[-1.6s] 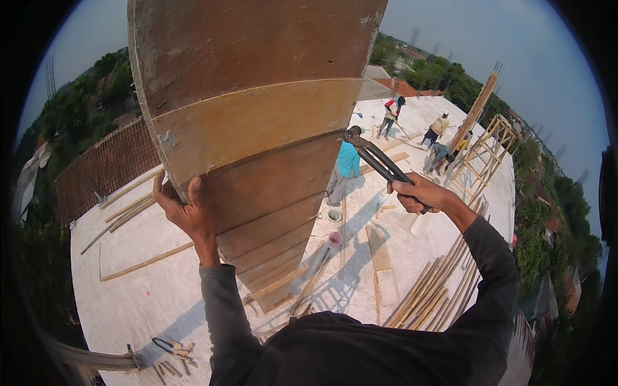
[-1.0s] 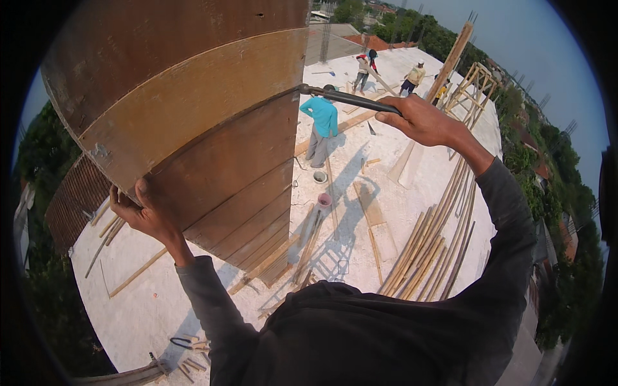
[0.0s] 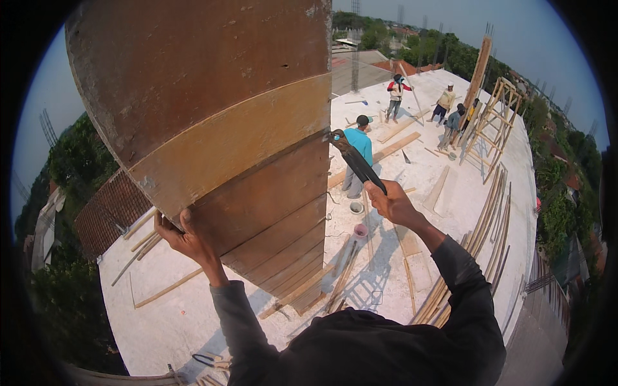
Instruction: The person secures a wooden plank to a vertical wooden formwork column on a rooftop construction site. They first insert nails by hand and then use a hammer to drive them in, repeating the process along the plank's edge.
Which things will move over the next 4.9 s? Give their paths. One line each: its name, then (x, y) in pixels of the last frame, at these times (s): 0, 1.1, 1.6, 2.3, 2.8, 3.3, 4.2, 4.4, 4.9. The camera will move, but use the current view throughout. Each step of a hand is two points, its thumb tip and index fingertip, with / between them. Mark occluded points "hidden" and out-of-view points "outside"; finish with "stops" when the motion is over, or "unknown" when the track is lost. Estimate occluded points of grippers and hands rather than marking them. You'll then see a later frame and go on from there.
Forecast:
black-handled pincers: (358, 162) (360, 159) (360, 157) (349, 165) (326, 182) (320, 188) (373, 163) (374, 163) (380, 161)
left hand: (181, 206)/(159, 208) (173, 215)/(156, 208) (168, 216)/(156, 211) (162, 217)/(154, 211) (144, 229)/(142, 213) (144, 235)/(141, 216) (169, 222)/(159, 211) (170, 222)/(152, 212) (371, 175)/(384, 153)
right hand: (367, 182)/(375, 200) (379, 184)/(386, 170) (381, 178)/(381, 168) (367, 184)/(373, 187) (343, 202)/(349, 196) (335, 209)/(341, 196) (388, 172)/(380, 174) (391, 167)/(381, 170) (393, 187)/(388, 179)

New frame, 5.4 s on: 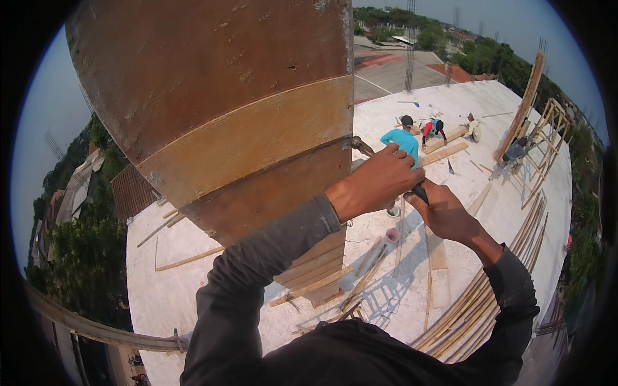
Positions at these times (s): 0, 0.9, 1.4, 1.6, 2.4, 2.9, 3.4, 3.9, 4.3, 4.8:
black-handled pincers: (393, 172) (394, 174) (397, 173) (395, 175) (401, 179) (401, 174) (407, 166) (413, 162) (403, 173) (395, 174)
left hand: (405, 192)/(414, 170) (374, 25)/(343, 8) (367, 29)/(341, 12) (373, 28)/(350, 8) (374, 14)/(364, 16) (413, 95)/(422, 73) (431, 170)/(426, 163) (429, 170)/(428, 164) (417, 183)/(416, 179) (404, 183)/(401, 183)
right hand: (413, 198)/(420, 193) (415, 203)/(425, 210) (419, 206)/(430, 214) (414, 209)/(423, 223) (428, 198)/(421, 199) (431, 192)/(428, 195) (438, 196)/(436, 166) (435, 182)/(442, 176) (415, 196)/(414, 194) (403, 193)/(402, 191)

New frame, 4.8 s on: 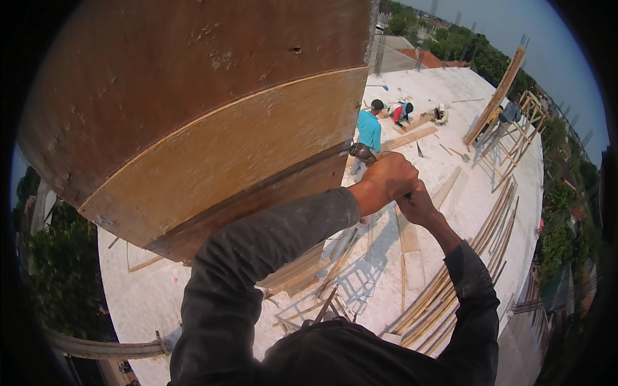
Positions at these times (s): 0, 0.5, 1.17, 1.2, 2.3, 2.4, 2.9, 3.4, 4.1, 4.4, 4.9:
black-handled pincers: (384, 172) (394, 179) (408, 179) (407, 178) (390, 174) (385, 176) (370, 179) (369, 179) (401, 184) (397, 171) (377, 172)
left hand: (395, 183)/(393, 183) (409, 189)/(416, 180) (414, 176)/(424, 162) (414, 175)/(426, 160) (400, 184)/(398, 181) (395, 185)/(392, 183) (379, 184)/(376, 186) (374, 183)/(373, 186) (403, 177)/(401, 176) (406, 172)/(399, 171) (385, 180)/(382, 180)
right hand: (392, 192)/(390, 190) (406, 205)/(416, 214) (438, 186)/(432, 192) (438, 185)/(433, 191) (410, 194)/(409, 196) (403, 199)/(399, 196) (389, 204)/(382, 197) (389, 202)/(382, 200) (423, 183)/(418, 216) (421, 200)/(430, 182) (391, 197)/(393, 193)

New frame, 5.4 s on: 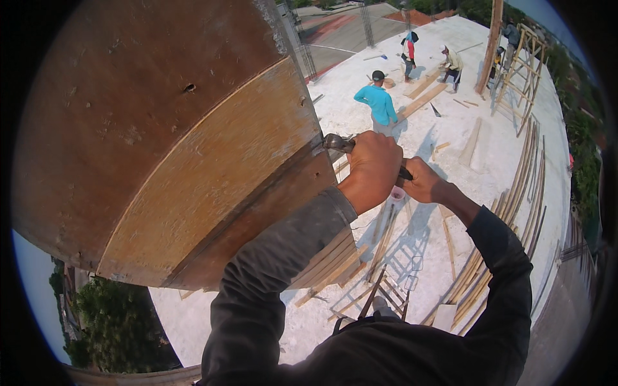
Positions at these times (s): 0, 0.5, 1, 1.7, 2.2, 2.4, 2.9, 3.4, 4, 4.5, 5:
left hand: (377, 167)/(377, 167) (401, 162)/(396, 164) (386, 163)/(382, 168) (390, 156)/(383, 161) (390, 159)/(384, 161) (388, 160)/(383, 162) stops
right hand: (390, 179)/(387, 172) (405, 193)/(417, 201) (390, 195)/(403, 201) (389, 188)/(404, 197) (390, 186)/(406, 198) (389, 187)/(405, 198) (388, 186)/(403, 196) stops

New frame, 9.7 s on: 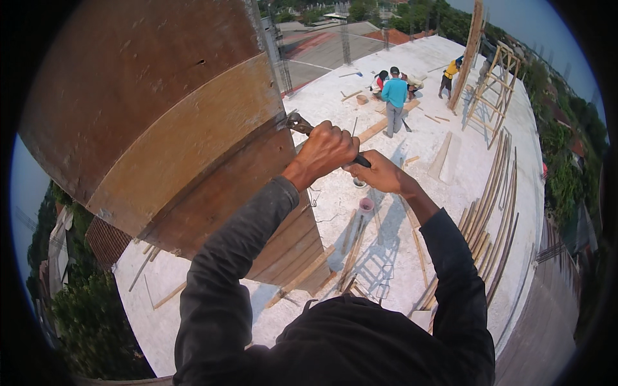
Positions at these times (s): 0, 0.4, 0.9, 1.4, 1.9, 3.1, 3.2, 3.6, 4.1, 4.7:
black-handled pincers: (328, 142) (328, 141) (343, 143) (349, 133) (349, 121) (333, 155) (333, 154) (338, 151) (346, 129) (339, 144)
left hand: (342, 147)/(339, 147) (345, 149)/(340, 147) (355, 150)/(356, 142) (356, 134)/(369, 110) (357, 115)/(354, 114) (346, 163)/(338, 161) (346, 163)/(337, 162) (360, 155)/(353, 154) (364, 138)/(361, 137) (354, 156)/(346, 155)
right hand: (346, 168)/(353, 175) (345, 168)/(354, 176) (357, 167)/(377, 178) (368, 140)/(373, 147) (380, 134)/(376, 111) (345, 184)/(352, 191) (343, 183)/(350, 192) (353, 177)/(362, 189) (379, 158)/(384, 134) (360, 167)/(369, 185)

